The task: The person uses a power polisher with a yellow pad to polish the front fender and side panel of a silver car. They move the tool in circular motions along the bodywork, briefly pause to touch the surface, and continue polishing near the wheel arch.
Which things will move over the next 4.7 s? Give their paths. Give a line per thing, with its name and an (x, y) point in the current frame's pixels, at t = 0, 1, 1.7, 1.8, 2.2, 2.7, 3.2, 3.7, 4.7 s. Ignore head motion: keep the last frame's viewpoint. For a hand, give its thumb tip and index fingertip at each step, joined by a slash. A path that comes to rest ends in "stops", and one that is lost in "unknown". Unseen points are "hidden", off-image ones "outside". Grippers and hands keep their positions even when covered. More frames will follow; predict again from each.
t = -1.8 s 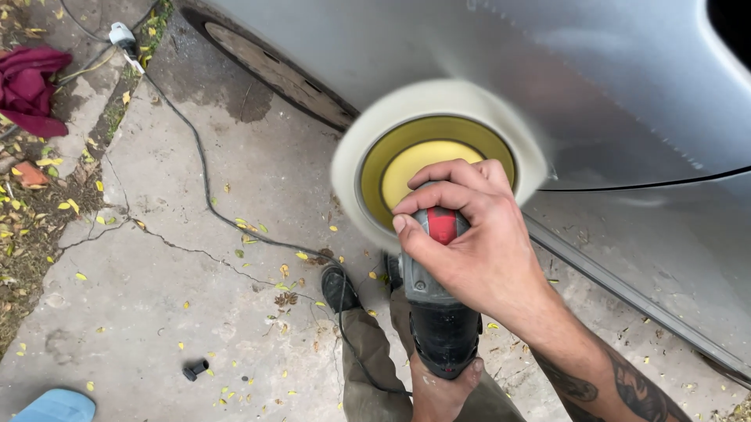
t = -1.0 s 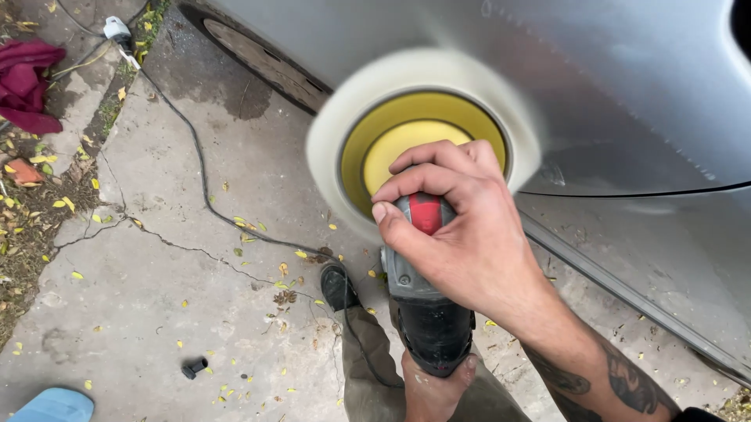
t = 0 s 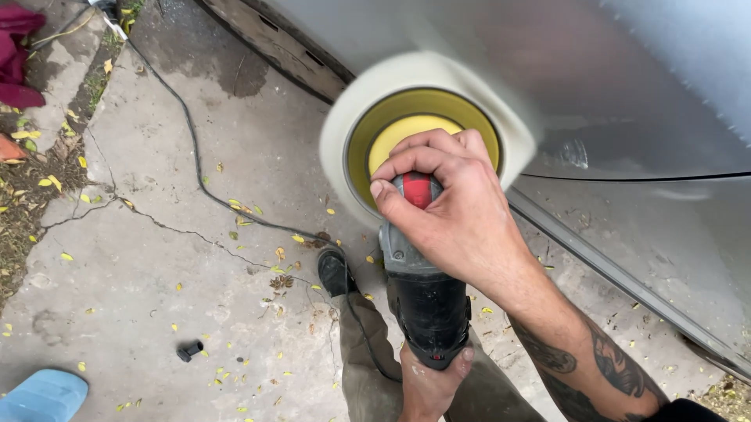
power polisher with yellow pad: (422, 205) (419, 204) (443, 229) (443, 228) (508, 187) (441, 187) (416, 162) (416, 117) (267, 19)
left hand: (470, 353)/(452, 329) (450, 372)/(435, 339) (453, 370)/(437, 344) (448, 361)/(430, 334) (446, 325)/(426, 281) (400, 304)/(380, 261) (370, 284)/(356, 252) (346, 270)/(322, 220) (286, 237)/(255, 214)
right hand: (382, 196)/(383, 191) (379, 201)/(382, 191) (431, 233)/(433, 223) (434, 236)/(437, 225) (507, 233)/(518, 220) (473, 223)/(495, 207) (453, 194)/(477, 175) (479, 181)/(504, 151) (317, 29)/outside

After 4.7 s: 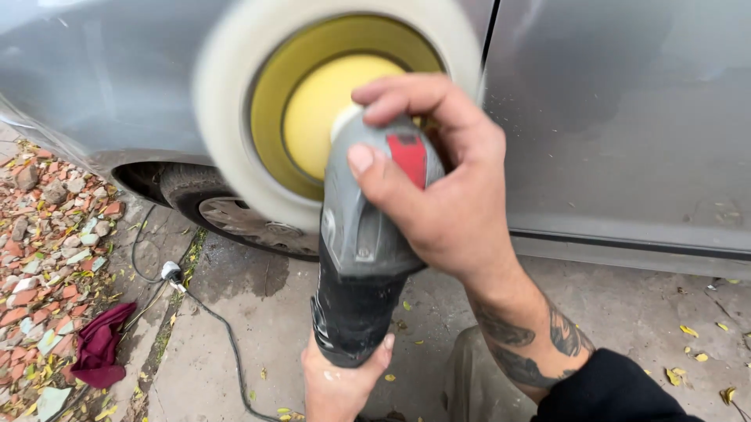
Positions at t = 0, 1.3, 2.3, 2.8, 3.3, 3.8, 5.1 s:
power polisher with yellow pad: (352, 170) (374, 165) (328, 159) (384, 244) (225, 195) (404, 251) (345, 228)
left hand: (387, 345)/(359, 324) (396, 341)/(376, 322) (384, 328)/(362, 310) (391, 372)/(367, 345) (333, 330)/(314, 322) (381, 368)/(361, 338) (356, 358)/(336, 339)
right hand: (359, 162)/(374, 126) (374, 166)/(390, 133) (290, 202)/(327, 101) (375, 269)/(392, 226) (197, 220)/(194, 153) (402, 271)/(425, 236) (345, 258)/(360, 218)

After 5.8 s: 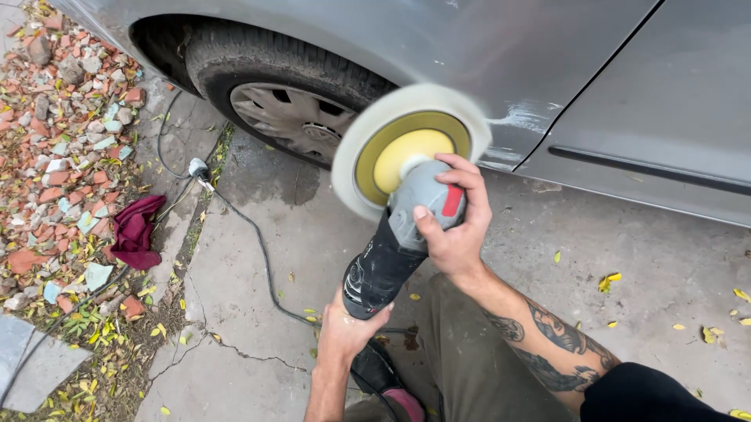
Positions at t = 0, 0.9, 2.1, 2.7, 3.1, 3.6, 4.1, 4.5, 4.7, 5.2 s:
power polisher with yellow pad: (411, 193) (389, 159) (385, 129) (205, 61) (307, 96) (426, 112) (362, 140) (408, 189) (386, 137) (408, 150)
left hand: (385, 312)/(362, 287) (380, 295)/(358, 264) (381, 292)/(366, 269) (325, 244)/(315, 246) (360, 266)/(346, 253) (410, 271)/(388, 237) (383, 273)/(364, 253) (398, 294)/(376, 265) (387, 264)/(364, 233) (396, 268)/(376, 243)
right hand: (417, 209)/(438, 178) (392, 189)/(415, 147) (364, 155)/(393, 100) (136, 55)/outside (271, 116)/(281, 44) (425, 131)/(461, 70) (351, 174)/(366, 104) (414, 214)/(434, 170) (396, 175)/(420, 106) (409, 175)/(434, 120)

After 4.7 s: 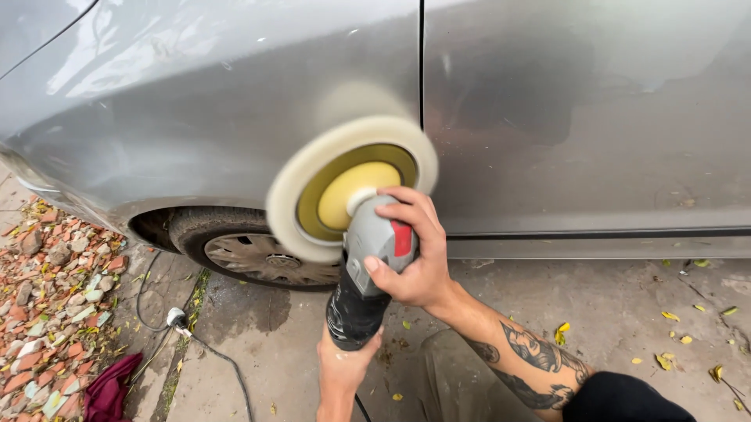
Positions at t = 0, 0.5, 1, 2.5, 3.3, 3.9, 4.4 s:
power polisher with yellow pad: (361, 229) (381, 235) (329, 118) (234, 158) (396, 251) (401, 255) (387, 246)
left hand: (379, 336)/(355, 310) (388, 339)/(367, 318) (377, 286)/(352, 269) (332, 280)/(317, 272) (384, 347)/(353, 338) (383, 366)/(351, 354) (377, 362)/(342, 352)
right hand: (370, 262)/(380, 211) (382, 259)/(394, 216) (313, 121)/(330, 42) (220, 188)/(220, 121) (421, 264)/(435, 220) (435, 268)/(444, 228) (423, 262)/(430, 215)

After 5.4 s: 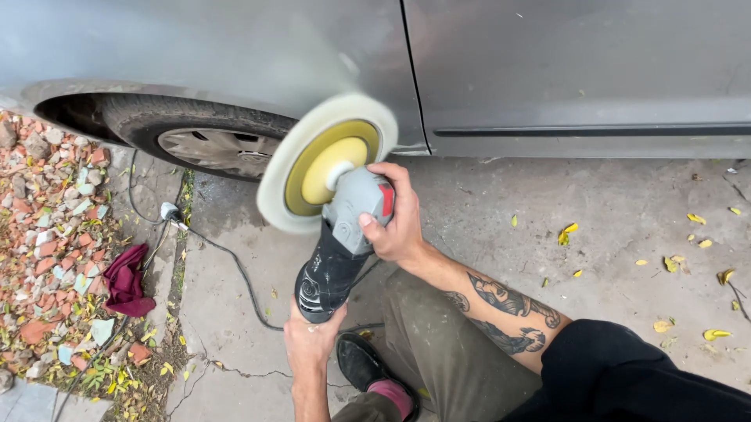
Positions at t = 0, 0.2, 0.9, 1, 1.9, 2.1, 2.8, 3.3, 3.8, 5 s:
power polisher with yellow pad: (340, 202) (268, 189) (365, 213) (348, 210) (382, 213) (342, 198) (394, 204) (202, 166) (392, 187) (470, 190)
left hand: (344, 305)/(312, 295) (319, 295)/(290, 287) (362, 310)/(332, 296) (355, 305)/(324, 291) (371, 307)/(344, 294) (353, 295)/(321, 280) (386, 307)/(357, 294) (316, 262)/(287, 256) (453, 296)/(431, 282) (589, 259)/(591, 258)
right hand: (358, 216)/(371, 167) (288, 223)/(290, 161) (381, 222)/(395, 183) (362, 225)/(374, 181) (400, 217)/(413, 184) (362, 220)/(373, 170) (413, 214)/(427, 174) (207, 211)/(191, 143) (396, 240)/(383, 192) (443, 219)/(432, 189)

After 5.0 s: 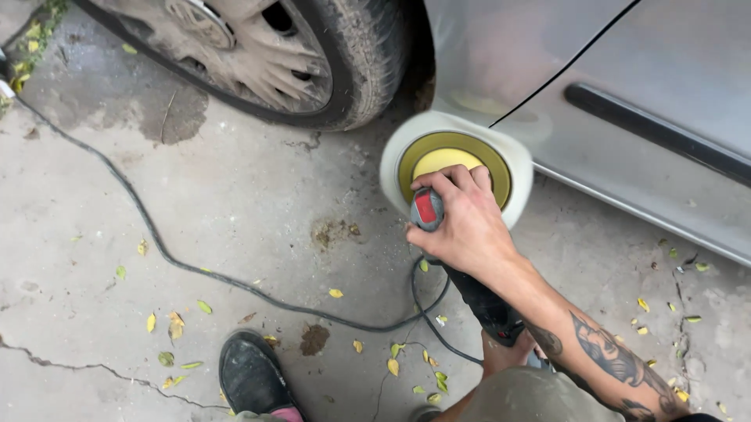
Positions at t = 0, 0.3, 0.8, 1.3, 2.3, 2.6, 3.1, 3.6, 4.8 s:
power polisher with yellow pad: (452, 211) (457, 205) (461, 217) (450, 214) (469, 226) (457, 216) (492, 241) (454, 222) (437, 198)
left hand: (538, 333)/(535, 331) (545, 334)/(545, 334) (546, 330)/(549, 341) (536, 325)/(539, 328) (551, 336)/(543, 324) (551, 326)/(538, 310) (565, 356)/(556, 340) (539, 321)/(533, 325) (520, 340)/(509, 308)
right hand: (419, 235)/(420, 191) (405, 230)/(410, 183) (427, 229)/(428, 188) (416, 226)/(416, 186) (445, 226)/(445, 195) (437, 223)/(434, 191) (466, 232)/(469, 205) (427, 220)/(427, 192) (392, 242)/(395, 194)

